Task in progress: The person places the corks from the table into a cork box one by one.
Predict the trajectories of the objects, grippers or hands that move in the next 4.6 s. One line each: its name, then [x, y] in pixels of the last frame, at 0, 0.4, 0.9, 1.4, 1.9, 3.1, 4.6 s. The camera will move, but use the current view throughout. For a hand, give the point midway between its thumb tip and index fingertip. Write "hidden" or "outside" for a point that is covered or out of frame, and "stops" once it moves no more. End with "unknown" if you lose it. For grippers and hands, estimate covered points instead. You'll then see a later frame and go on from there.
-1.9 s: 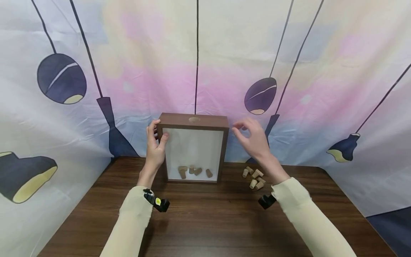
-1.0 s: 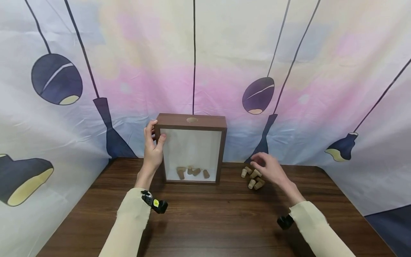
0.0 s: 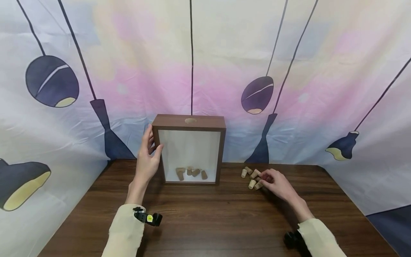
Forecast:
tan cork: [259, 185] [258, 185] [258, 185] [257, 187] [257, 188] [251, 153] [208, 114]
right hand: [255, 180] [255, 183] [255, 186] [255, 188] [256, 190] [249, 157] [206, 115]

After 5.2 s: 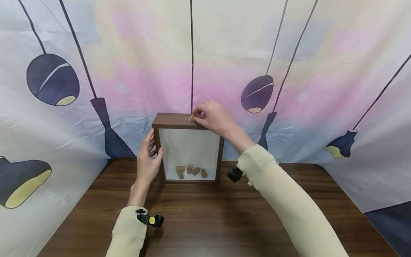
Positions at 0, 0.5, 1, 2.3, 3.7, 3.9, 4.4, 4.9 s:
tan cork: [192, 117] [190, 174] stops
right hand: [188, 117] [197, 114] [222, 121] [250, 170] [264, 181] [263, 180] [264, 181] [264, 176]

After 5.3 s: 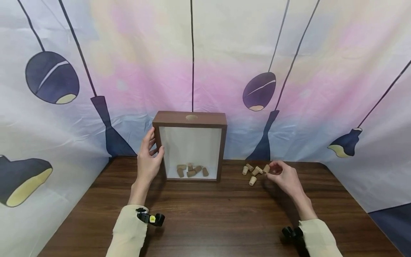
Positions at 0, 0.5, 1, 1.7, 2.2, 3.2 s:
tan cork: [266, 168] [261, 154] [253, 142] [237, 120] [217, 105] [189, 116]
right hand: [263, 170] [258, 157] [250, 143] [234, 120] [214, 106] [183, 116]

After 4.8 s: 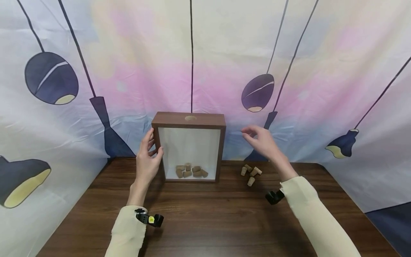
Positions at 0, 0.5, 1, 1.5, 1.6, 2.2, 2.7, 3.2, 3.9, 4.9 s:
pale tan cork: [251, 181] [251, 181] [251, 181] [251, 181] [251, 181] [251, 182] [252, 182] [253, 180] [252, 173] [246, 146]
right hand: [237, 133] [244, 151] [245, 166] [246, 176] [247, 178] [247, 184] [247, 182] [247, 180] [247, 176] [240, 147]

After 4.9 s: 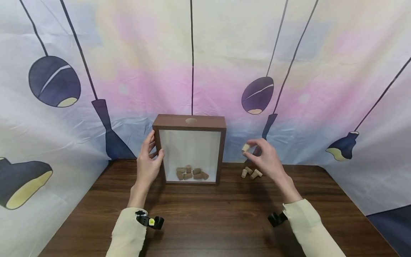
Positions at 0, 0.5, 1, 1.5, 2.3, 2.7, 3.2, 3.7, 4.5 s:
pale tan cork: [246, 148] [239, 135] [227, 123] [206, 113] [192, 116] [193, 158] [200, 170] stops
right hand: [240, 149] [234, 136] [222, 124] [200, 114] [184, 115] [192, 114] [222, 116] [239, 134] [246, 163]

